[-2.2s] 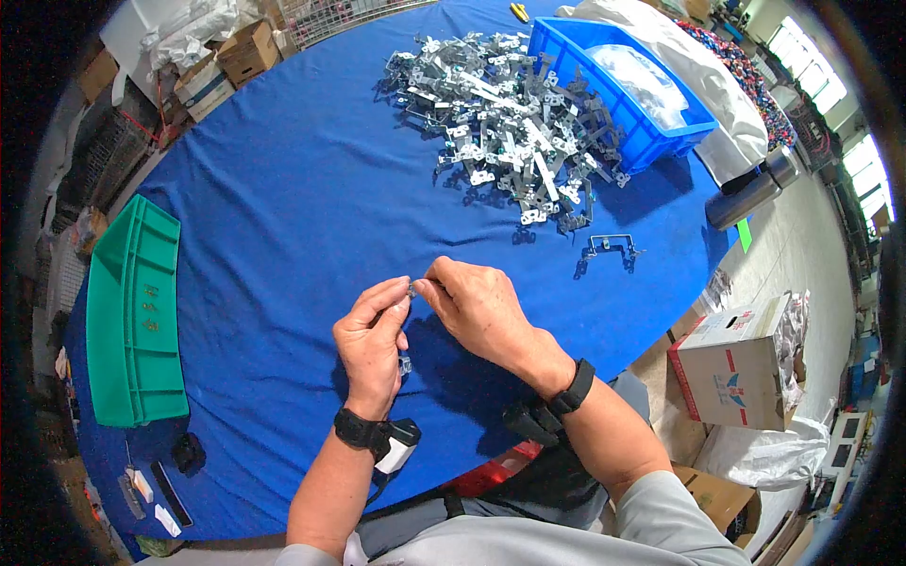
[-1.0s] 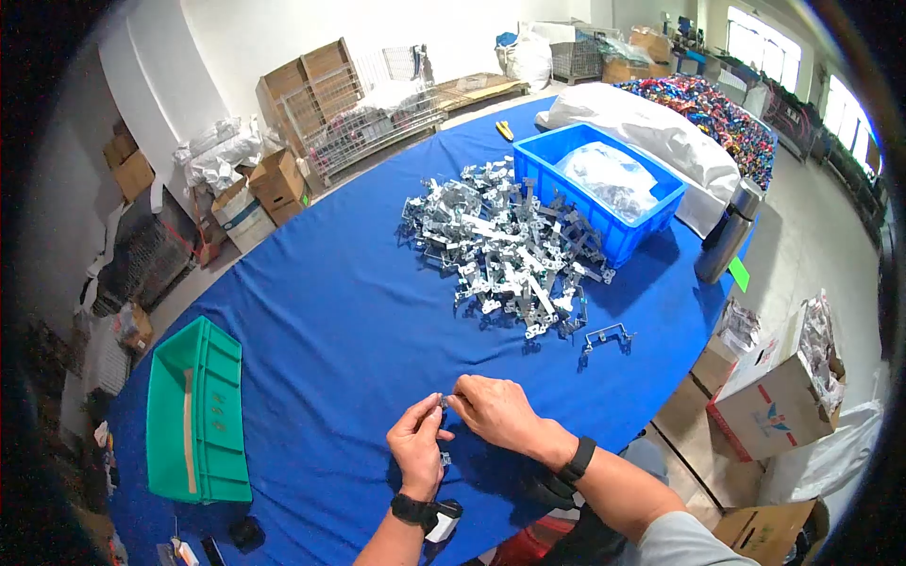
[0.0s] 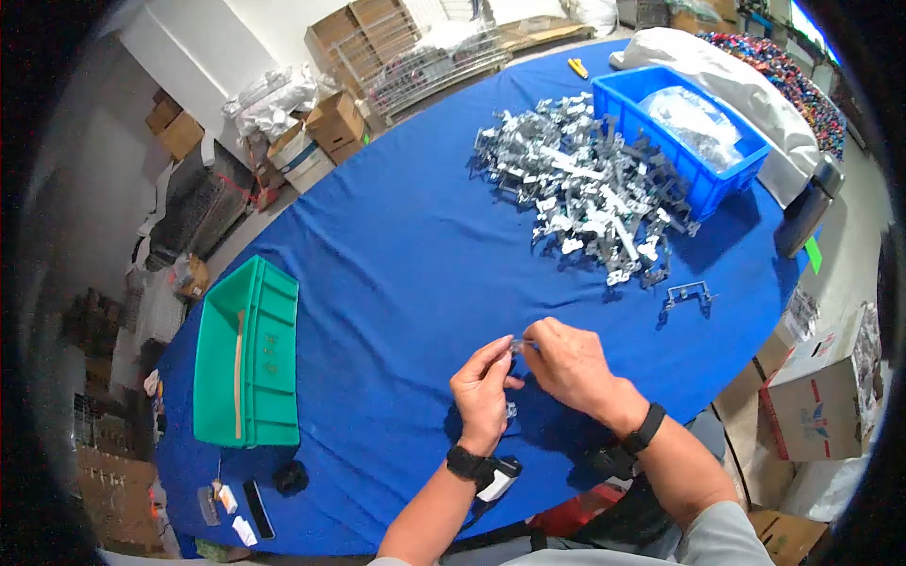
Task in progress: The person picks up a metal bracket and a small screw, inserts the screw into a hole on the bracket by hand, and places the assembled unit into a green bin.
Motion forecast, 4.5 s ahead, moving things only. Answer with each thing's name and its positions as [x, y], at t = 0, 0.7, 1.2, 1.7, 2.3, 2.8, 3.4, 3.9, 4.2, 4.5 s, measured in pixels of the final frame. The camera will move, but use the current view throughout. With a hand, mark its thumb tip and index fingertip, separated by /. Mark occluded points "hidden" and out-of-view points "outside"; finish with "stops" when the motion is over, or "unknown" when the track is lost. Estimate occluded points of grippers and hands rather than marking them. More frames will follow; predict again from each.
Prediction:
metal bracket: [510, 381] [511, 378] [510, 378] [516, 386] [507, 349] [494, 364] [503, 380] [512, 381] stops
left hand: [504, 354]/[506, 338] [506, 353]/[507, 335] [505, 353]/[503, 337] [521, 358]/[490, 316] [475, 349]/[477, 319] [465, 342]/[462, 315] [497, 348]/[499, 334] [508, 352]/[511, 341] stops
right hand: [526, 347]/[538, 343] [525, 343]/[545, 348] [530, 347]/[542, 343] [529, 351]/[529, 342] [539, 324]/[547, 323] [527, 345]/[534, 349] [531, 346]/[535, 343] [526, 346]/[526, 342] stops

